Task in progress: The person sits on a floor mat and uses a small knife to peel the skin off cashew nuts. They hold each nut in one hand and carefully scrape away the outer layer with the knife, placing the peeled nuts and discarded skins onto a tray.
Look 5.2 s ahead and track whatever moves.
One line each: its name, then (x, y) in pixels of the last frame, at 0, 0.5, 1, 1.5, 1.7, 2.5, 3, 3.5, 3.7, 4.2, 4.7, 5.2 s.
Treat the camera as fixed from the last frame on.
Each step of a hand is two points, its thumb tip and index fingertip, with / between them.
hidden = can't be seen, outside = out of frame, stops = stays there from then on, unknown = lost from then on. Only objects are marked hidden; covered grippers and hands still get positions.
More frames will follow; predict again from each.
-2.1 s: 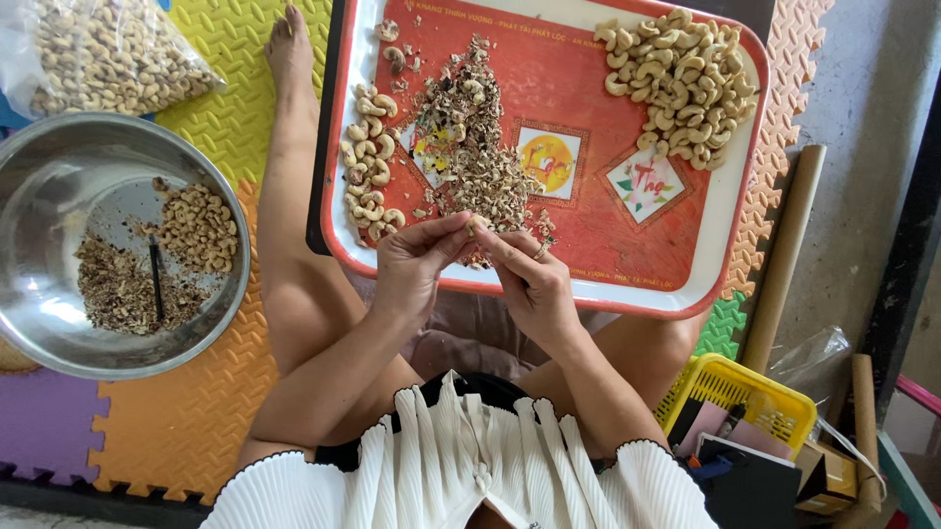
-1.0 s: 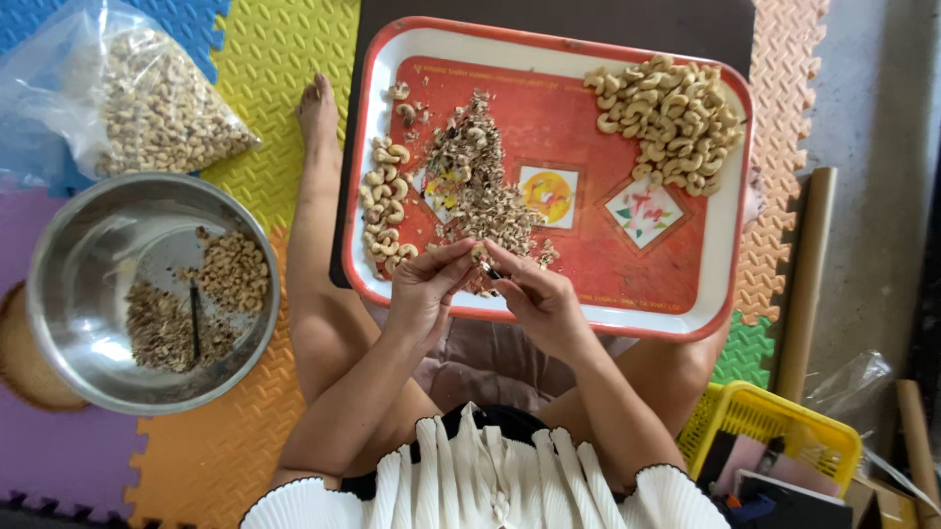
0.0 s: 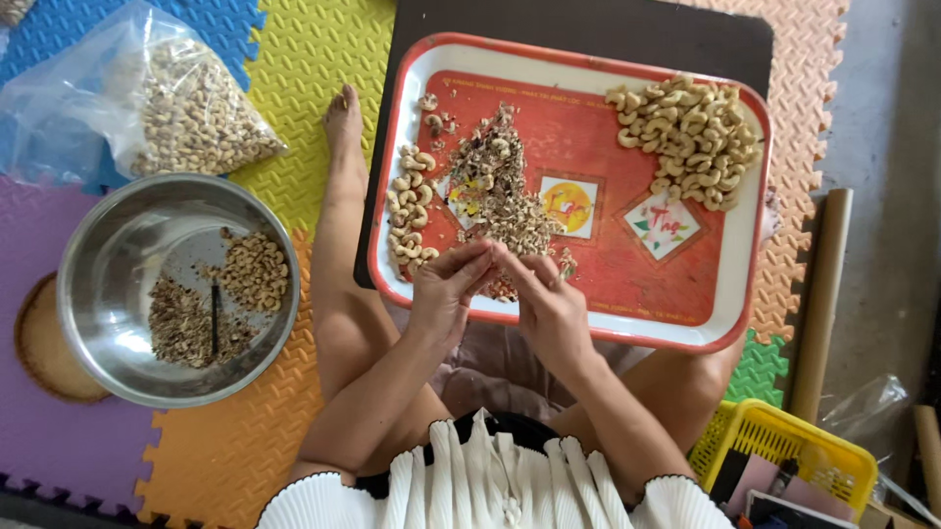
small black-handled knife: (513, 274) (508, 273) (499, 270) (555, 293) (543, 286) (499, 262) (499, 263) (499, 265) (501, 265) (505, 263) (506, 269) (505, 272)
cashew nut: (491, 253) (478, 241) (484, 249) (478, 237) (469, 235) (480, 242) (480, 244) (483, 248) (482, 244) (488, 248) (481, 241) (482, 254)
left hand: (487, 258)/(484, 241) (464, 249)/(464, 230) (471, 259)/(471, 240) (467, 251)/(465, 234) (460, 247)/(456, 229) (470, 257)/(469, 235) (470, 256)/(472, 237) (476, 258)/(475, 241) (475, 256)/(473, 241) (477, 255)/(479, 242) (474, 251)/(474, 232) (485, 265)/(479, 242)
right hand: (523, 279)/(495, 252) (505, 280)/(487, 246) (513, 280)/(497, 241) (521, 273)/(489, 238) (512, 257)/(487, 214) (502, 269)/(481, 234) (514, 267)/(480, 241) (508, 270)/(480, 241) (517, 271)/(485, 247) (512, 270)/(488, 240) (504, 277)/(488, 235) (505, 281)/(490, 239)

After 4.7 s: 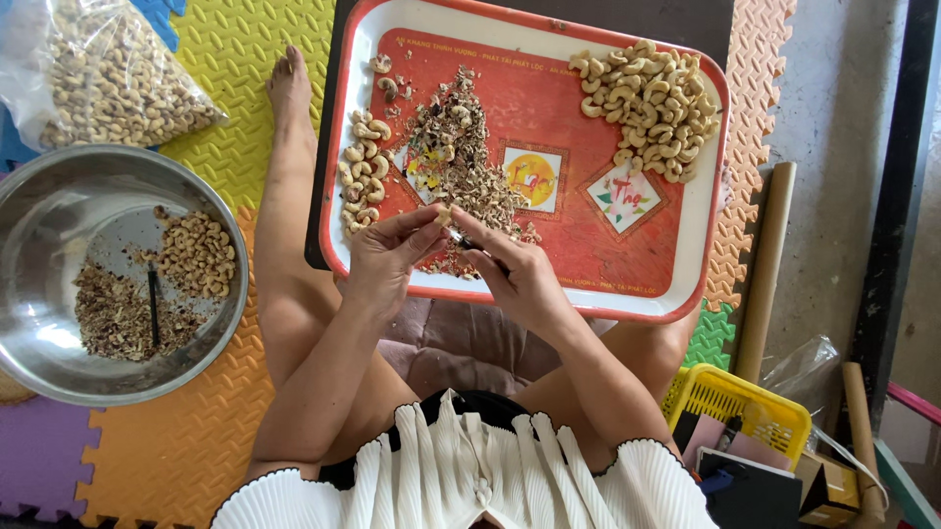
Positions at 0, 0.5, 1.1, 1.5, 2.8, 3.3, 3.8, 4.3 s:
small black-handled knife: (470, 245) (470, 249) (498, 230) (519, 216) (472, 251) (468, 242) (474, 241) hidden
cashew nut: (444, 216) (445, 230) (444, 228) (478, 225) (429, 215) (447, 219) stops
left hand: (437, 227)/(437, 207) (449, 242)/(442, 218) (445, 238)/(443, 221) (421, 210)/(423, 201) (425, 222)/(427, 187) (436, 229)/(438, 200) (442, 228)/(436, 201) (449, 229)/(442, 207)
right hand: (470, 254)/(451, 209) (471, 257)/(453, 214) (486, 247)/(446, 219) (509, 227)/(506, 183) (477, 247)/(467, 202) (473, 249)/(466, 208) (473, 249)/(461, 199) (473, 245)/(453, 210)

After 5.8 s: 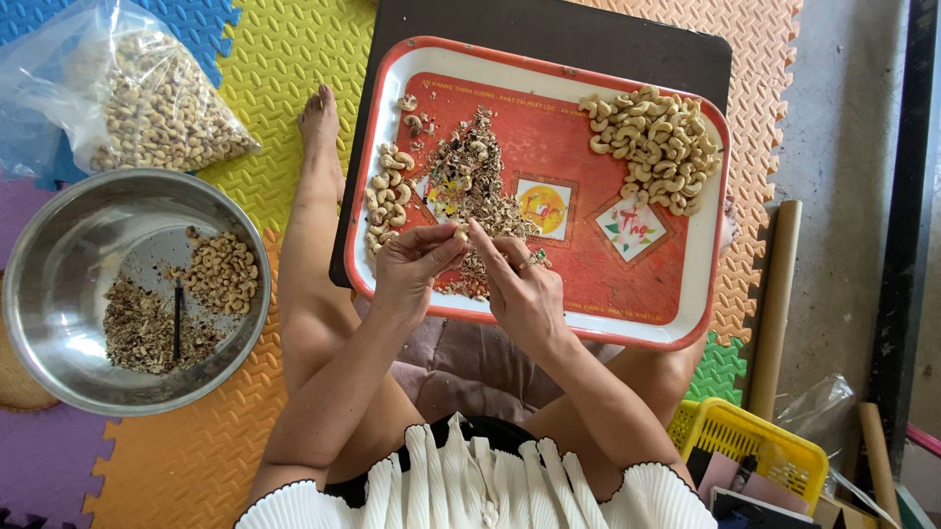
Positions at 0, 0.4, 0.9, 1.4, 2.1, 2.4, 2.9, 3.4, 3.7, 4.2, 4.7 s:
small black-handled knife: hidden (517, 257) (612, 207) (633, 176) (529, 280) (537, 270) (492, 290) (514, 215) (479, 82) (502, 162) (447, 155)
pile of cashew skins: (479, 185) (479, 185) (479, 185) (479, 185) (479, 185) (479, 185) (479, 185) (479, 185) (480, 201) (485, 220) (496, 229)
left hand: (460, 243)/(455, 227) (470, 257)/(457, 231) (455, 242)/(462, 212) (383, 160)/(397, 123) (395, 165)/(397, 159) (422, 170)/(425, 168) (399, 163)/(399, 140) (419, 155)/(415, 144) (420, 146)/(425, 145) (438, 166)/(436, 158) (504, 260)/(500, 263)
right hand: (496, 259)/(469, 227) (483, 266)/(485, 228) (630, 225)/(631, 226) (630, 186)/(626, 186) (539, 292)/(514, 262) (540, 283)/(525, 247) (499, 303)/(480, 278) (515, 234)/(515, 248) (466, 89)/(466, 91) (497, 183)/(494, 169) (438, 177)/(441, 165)

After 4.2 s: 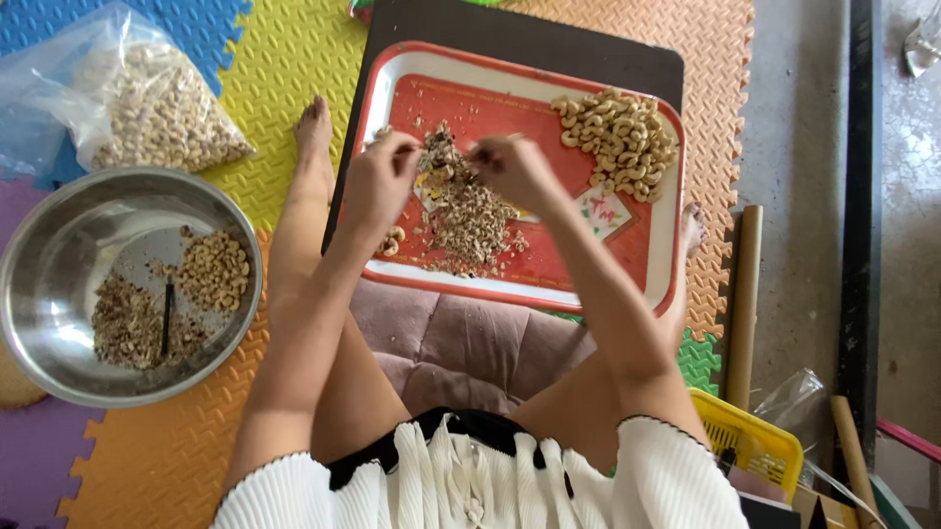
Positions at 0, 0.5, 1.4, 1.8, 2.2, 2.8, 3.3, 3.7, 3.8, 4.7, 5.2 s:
small black-handled knife: (479, 156) (430, 148) (443, 123) (509, 144) (512, 185) (515, 253) (488, 253) (497, 260) (490, 249) (477, 238) (474, 242)
cashew nut: hidden hidden hidden hidden hidden (436, 199) (461, 219) (460, 219) (459, 218) (462, 232) (463, 238)
pile of cashew skins: (465, 209) (475, 216) (468, 209) (496, 202) (495, 215) (495, 201) stops
left hand: (421, 155)/(419, 147) (481, 239)/(478, 243) (424, 199)/(428, 190) (499, 233)/(503, 229) (493, 242)/(499, 241) (428, 204)/(434, 191) (457, 224)/(461, 204) (454, 225)/(457, 203) (449, 222)/(454, 203) (454, 231)/(461, 219) (455, 236)/(462, 228)
right hand: (475, 175)/(473, 162) (421, 167)/(424, 158) (434, 137)/(431, 142) (493, 161)/(486, 161) (482, 168)/(470, 173) (505, 262)/(500, 212) (497, 253)/(482, 228) (497, 250)/(481, 229) (496, 248)/(481, 227) (478, 242)/(468, 210) (480, 251)/(467, 223)

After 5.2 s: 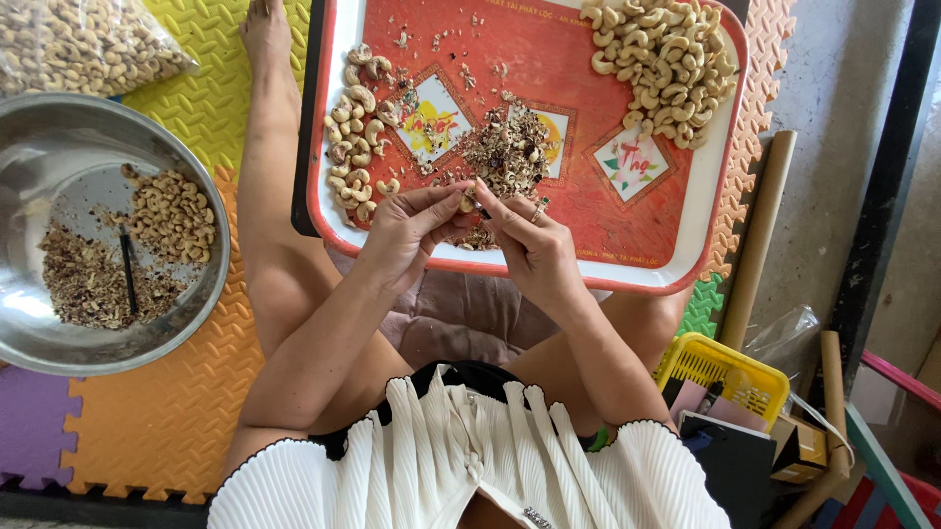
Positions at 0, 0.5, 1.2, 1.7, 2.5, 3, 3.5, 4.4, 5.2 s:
small black-handled knife: (484, 213) (487, 204) (489, 213) (491, 210) (519, 211) (498, 209) (488, 206) (504, 191) (501, 190)
cashew nut: (468, 200) (472, 193) (471, 194) (469, 195) (464, 181) (470, 190) (468, 190) (464, 175) (465, 172)
left hand: (457, 198)/(466, 186) (461, 194)/(463, 177) (477, 208)/(472, 181) (470, 204)/(469, 182) (461, 194)/(459, 171) (470, 199)/(468, 177) (468, 199)/(466, 178) (458, 183)/(457, 156) (465, 186)/(460, 167)
right hand: (490, 222)/(475, 191) (497, 216)/(481, 179) (494, 222)/(477, 186) (490, 216)/(472, 185) (508, 210)/(503, 174) (495, 217)/(485, 176) (493, 216)/(481, 170) (510, 209)/(503, 156) (500, 214)/(474, 172)

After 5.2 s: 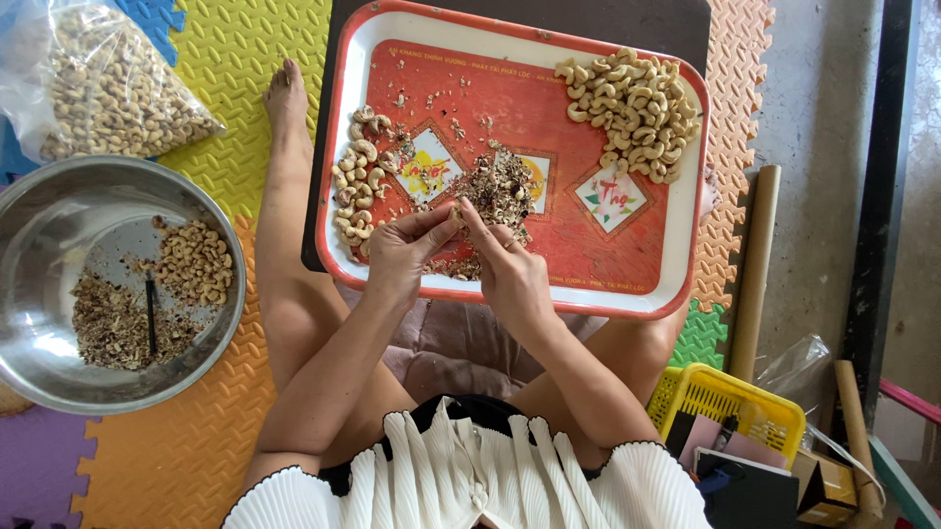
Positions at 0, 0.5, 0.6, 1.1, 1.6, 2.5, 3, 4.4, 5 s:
small black-handled knife: (487, 225) (486, 225) (495, 225) (477, 233) (485, 230) (498, 225) (476, 238) hidden (515, 221)
right hand: (488, 247)/(461, 209) (487, 242)/(477, 201) (494, 238)/(482, 204) (483, 247)/(474, 201) (486, 248)/(463, 209) (503, 237)/(489, 197) (487, 249)/(466, 215) (479, 252)/(458, 220) (522, 235)/(516, 193)

